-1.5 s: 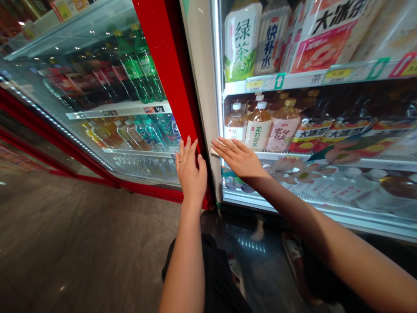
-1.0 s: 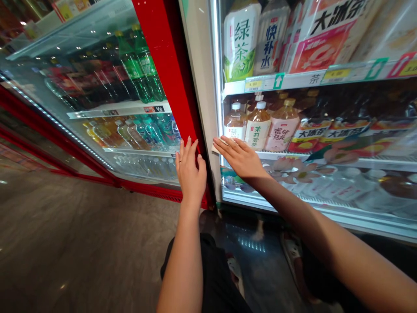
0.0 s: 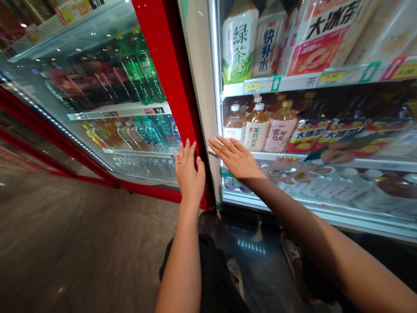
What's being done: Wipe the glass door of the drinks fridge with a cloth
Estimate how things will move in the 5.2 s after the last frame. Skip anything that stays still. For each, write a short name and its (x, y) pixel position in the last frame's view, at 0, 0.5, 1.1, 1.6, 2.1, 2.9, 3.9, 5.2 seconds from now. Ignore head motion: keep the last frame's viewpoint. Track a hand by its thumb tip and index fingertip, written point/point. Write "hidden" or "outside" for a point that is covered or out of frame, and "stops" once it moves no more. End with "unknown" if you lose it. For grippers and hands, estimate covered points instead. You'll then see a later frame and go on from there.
small white cloth: (212, 150) (208, 152) (208, 156) (215, 155) (221, 151) (235, 147) (244, 150) (273, 141)
left hand: (196, 159)/(197, 141) (196, 159)/(197, 142) (195, 159)/(197, 142) (195, 159)/(197, 143) (199, 160)/(203, 144) (203, 161)/(206, 145) (213, 162)/(217, 148) (236, 166)/(246, 148)
right hand: (224, 156)/(211, 142) (220, 159)/(204, 145) (220, 161)/(204, 149) (227, 161)/(212, 146) (236, 160)/(219, 144) (251, 161)/(238, 141) (259, 162)/(246, 145) (278, 156)/(277, 135)

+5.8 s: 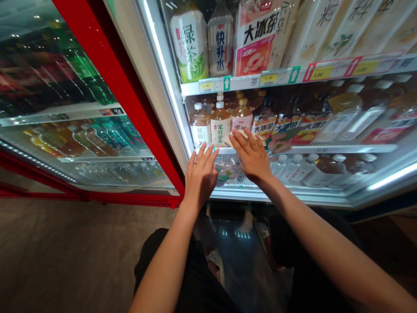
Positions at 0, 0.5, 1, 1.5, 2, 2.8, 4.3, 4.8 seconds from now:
small white cloth: (235, 138) (233, 145) (240, 150) (247, 148) (252, 145) (262, 144) (279, 147) (293, 142)
left hand: (211, 167)/(221, 150) (219, 167)/(230, 151) (227, 162)/(240, 145) (230, 159)/(245, 141) (233, 154)/(251, 136) (238, 153)/(259, 135) (251, 159)/(275, 146) (261, 160)/(286, 149)
right hand: (241, 153)/(233, 136) (244, 154)/(233, 141) (248, 156)/(239, 147) (259, 153)/(249, 145) (262, 151)/(253, 141) (271, 153)/(267, 140) (285, 155)/(282, 143) (298, 153)/(299, 138)

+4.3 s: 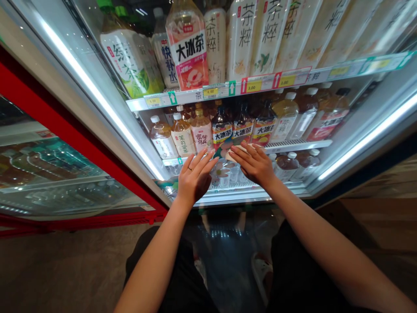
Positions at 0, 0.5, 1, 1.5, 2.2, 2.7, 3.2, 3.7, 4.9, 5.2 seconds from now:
small white cloth: (231, 155) (242, 149) (245, 147) (250, 146) (249, 149) (254, 144) (258, 145) (258, 145) (262, 146) (264, 142)
left hand: (204, 170)/(219, 157) (211, 172)/(227, 160) (217, 173)/(234, 162) (220, 174)/(239, 161) (223, 174)/(244, 162) (223, 176)/(244, 165) (224, 177)/(246, 166) (224, 177)/(247, 165) (226, 178)/(246, 169) (225, 178)/(245, 170)
right hand: (239, 161)/(230, 152) (249, 159)/(243, 147) (252, 158)/(247, 144) (258, 155)/(253, 143) (258, 157)/(247, 144) (260, 155)/(254, 139) (265, 155)/(259, 139) (266, 156)/(259, 141) (271, 155)/(264, 140) (272, 154)/(266, 138)

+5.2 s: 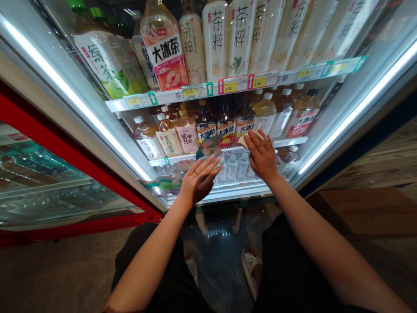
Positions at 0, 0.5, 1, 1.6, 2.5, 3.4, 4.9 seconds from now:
small white cloth: (243, 140) (242, 140) (244, 139) (242, 141) (243, 143) (255, 137) (252, 138)
right hand: (251, 151)/(244, 136) (250, 151)/(244, 135) (252, 151)/(246, 135) (251, 152)/(241, 136) (251, 153)/(242, 137) (260, 149)/(258, 132) (256, 150)/(253, 130)

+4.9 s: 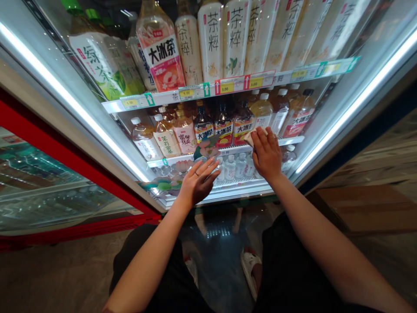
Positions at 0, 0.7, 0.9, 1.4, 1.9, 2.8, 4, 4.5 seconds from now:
small white cloth: (250, 138) (253, 138) (251, 139) (254, 138) (259, 135) (260, 135) (261, 138) (279, 132)
left hand: (207, 177)/(222, 172) (207, 177)/(221, 173) (207, 178)/(222, 173) (209, 179)/(221, 175) (209, 179)/(222, 174) (213, 176)/(229, 167) (237, 166)/(255, 148) (259, 162)/(275, 139)
right hand: (253, 149)/(251, 130) (257, 150)/(252, 130) (256, 150)/(250, 131) (258, 150)/(254, 129) (262, 147)/(262, 126) (263, 148)/(259, 127) (266, 148)/(258, 132) (281, 145)/(281, 124)

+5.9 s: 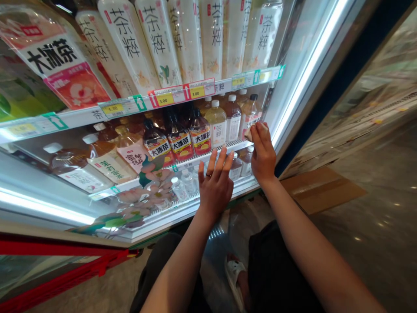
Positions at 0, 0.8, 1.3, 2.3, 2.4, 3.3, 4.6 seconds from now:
small white cloth: (250, 135) (247, 136) (248, 141) (250, 139) (254, 136) (262, 135) (276, 125)
left hand: (223, 175)/(233, 151) (223, 174)/(231, 155) (224, 174)/(233, 155) (221, 174)/(229, 151) (224, 173)/(231, 150) (234, 173)/(243, 151) (237, 175)/(248, 152)
right hand: (254, 144)/(253, 125) (255, 147)/(247, 131) (242, 151)/(257, 130) (249, 147)/(263, 126) (251, 145)/(266, 124) (256, 143)/(273, 123) (276, 129)/(292, 109)

